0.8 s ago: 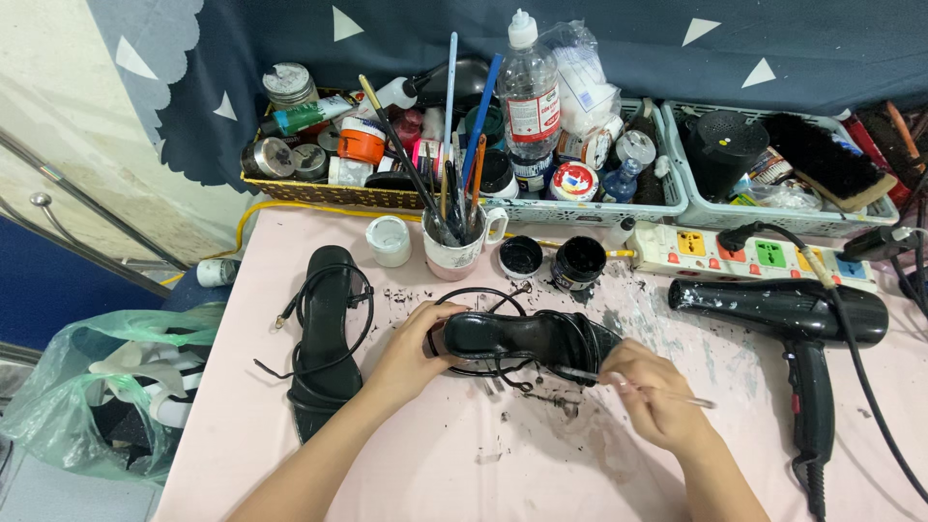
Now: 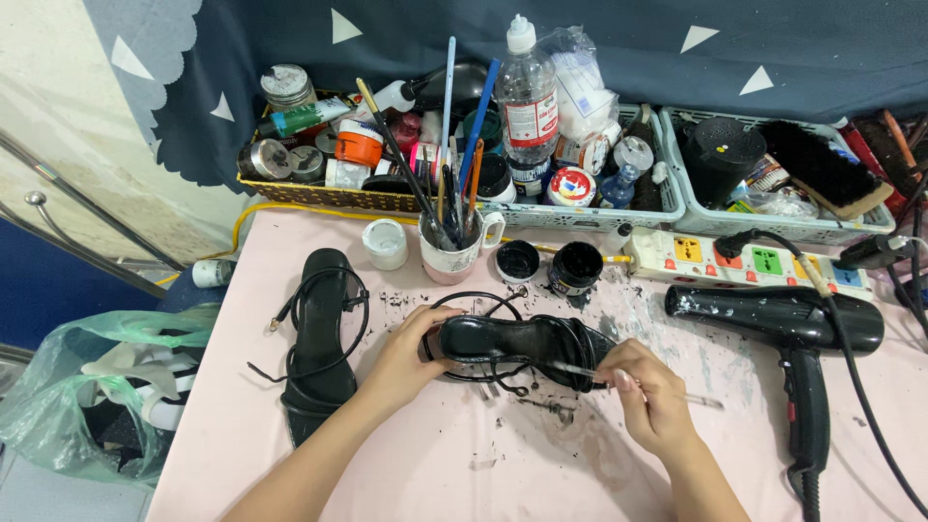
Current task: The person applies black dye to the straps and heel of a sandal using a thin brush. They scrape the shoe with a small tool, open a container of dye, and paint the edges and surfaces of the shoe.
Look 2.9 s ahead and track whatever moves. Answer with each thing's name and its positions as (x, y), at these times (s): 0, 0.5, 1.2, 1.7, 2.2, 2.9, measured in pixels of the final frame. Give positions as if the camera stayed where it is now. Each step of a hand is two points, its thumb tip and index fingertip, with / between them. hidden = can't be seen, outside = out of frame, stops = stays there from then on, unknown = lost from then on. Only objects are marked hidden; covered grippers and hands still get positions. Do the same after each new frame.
black strappy sandal: (522, 345) (523, 344) (521, 343) (519, 352) (519, 372) (555, 370)
thin paintbrush: (629, 381) (626, 402) (618, 374) (629, 321) (585, 319) (591, 329)
left hand: (454, 367)/(459, 315) (452, 369)/(459, 314) (453, 370)/(458, 315) (443, 369)/(456, 317) (444, 390)/(449, 338) (481, 392)/(475, 338)
right hand: (617, 366)/(608, 375) (605, 386)/(598, 389) (611, 365)/(599, 369) (641, 341)/(639, 330) (616, 344)/(587, 320) (760, 383)/(768, 390)

